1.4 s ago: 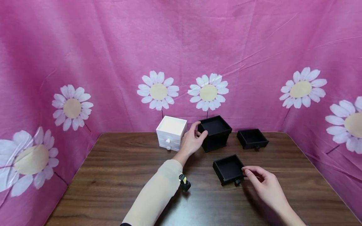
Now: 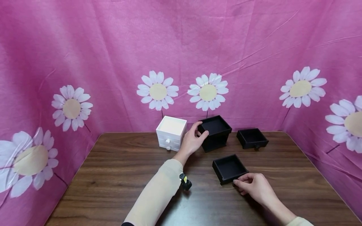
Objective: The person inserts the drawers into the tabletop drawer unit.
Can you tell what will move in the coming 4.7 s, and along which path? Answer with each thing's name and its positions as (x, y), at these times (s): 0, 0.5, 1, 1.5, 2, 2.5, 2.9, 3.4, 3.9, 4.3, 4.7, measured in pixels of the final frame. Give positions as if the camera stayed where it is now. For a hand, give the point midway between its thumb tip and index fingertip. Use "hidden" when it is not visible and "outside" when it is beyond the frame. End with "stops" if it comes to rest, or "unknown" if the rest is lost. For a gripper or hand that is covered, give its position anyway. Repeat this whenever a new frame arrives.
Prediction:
small black drawer with knob: (230, 169) (230, 169) (230, 166) (229, 161) (226, 156) (224, 154) (223, 153) (222, 151) (220, 149) stops
right hand: (241, 185) (242, 184) (241, 180) (239, 174) (236, 169) (233, 166) (233, 164) (231, 163) (229, 161) (230, 159) (228, 157)

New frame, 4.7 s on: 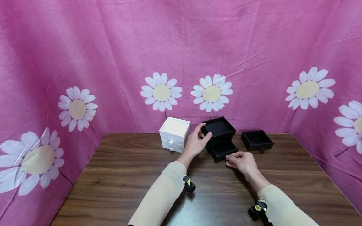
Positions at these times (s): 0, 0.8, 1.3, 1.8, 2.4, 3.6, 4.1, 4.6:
right hand: (232, 159) (229, 156) (227, 153) (225, 151) (229, 150) (247, 152) (257, 151) (266, 152)

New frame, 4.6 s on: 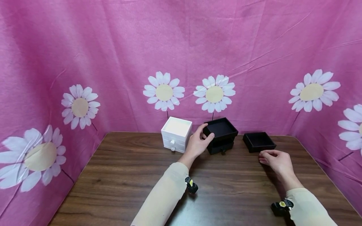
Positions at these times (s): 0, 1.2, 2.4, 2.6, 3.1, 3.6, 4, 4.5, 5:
small black drawer with knob: (259, 142) (259, 142) (260, 144) (260, 145) (261, 146) (261, 147) (258, 149) (257, 150) (255, 151)
right hand: (268, 154) (269, 153) (271, 153) (271, 153) (273, 154) (273, 156) (269, 158) (268, 161) (266, 163)

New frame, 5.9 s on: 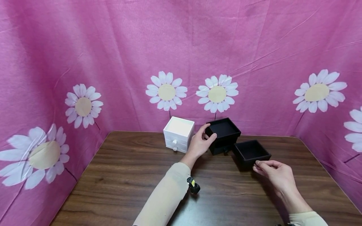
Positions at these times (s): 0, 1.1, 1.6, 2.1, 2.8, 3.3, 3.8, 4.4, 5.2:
small black drawer with knob: (251, 153) (240, 153) (236, 152) (234, 151) (232, 150) (232, 150) (233, 150) (231, 147) (229, 145)
right hand: (262, 164) (250, 163) (246, 162) (244, 160) (242, 159) (243, 159) (243, 159) (239, 156) (237, 151)

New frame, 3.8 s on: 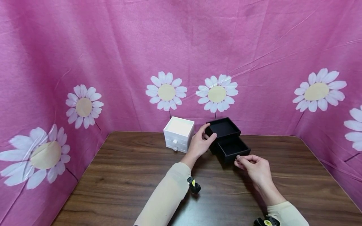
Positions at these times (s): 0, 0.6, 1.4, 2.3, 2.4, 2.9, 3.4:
small black drawer with knob: (232, 149) (231, 147) (229, 144) (228, 142) stops
right hand: (242, 158) (239, 155) (237, 151) (234, 147) (234, 147) (233, 145) (232, 143)

